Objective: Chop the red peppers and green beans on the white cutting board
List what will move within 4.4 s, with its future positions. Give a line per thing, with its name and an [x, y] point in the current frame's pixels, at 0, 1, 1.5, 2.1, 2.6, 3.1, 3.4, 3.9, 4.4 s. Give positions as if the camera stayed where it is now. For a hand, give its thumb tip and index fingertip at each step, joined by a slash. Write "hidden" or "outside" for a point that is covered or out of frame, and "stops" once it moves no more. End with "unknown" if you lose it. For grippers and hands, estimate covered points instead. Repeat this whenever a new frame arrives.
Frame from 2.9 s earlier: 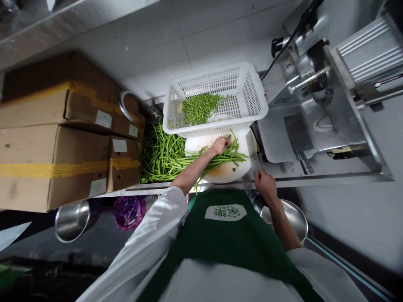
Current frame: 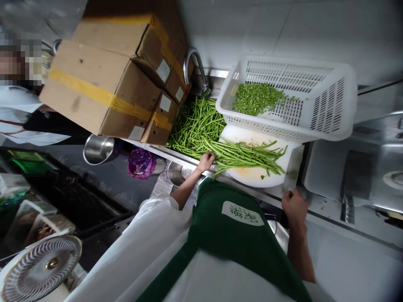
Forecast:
left hand: [214, 157]/[213, 158] [160, 169]/[157, 174] [223, 151]/[227, 147] [258, 164]/[263, 150] [268, 163]/[268, 162] [265, 159]/[267, 151] [256, 161]/[257, 149] [263, 170]/[266, 153] [265, 163]/[262, 159]

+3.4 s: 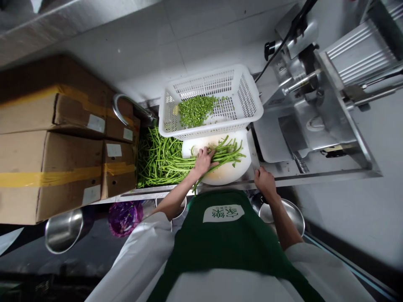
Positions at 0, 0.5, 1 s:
left hand: [218, 161]/[215, 150] [228, 166]/[223, 151] [226, 159]/[224, 157]

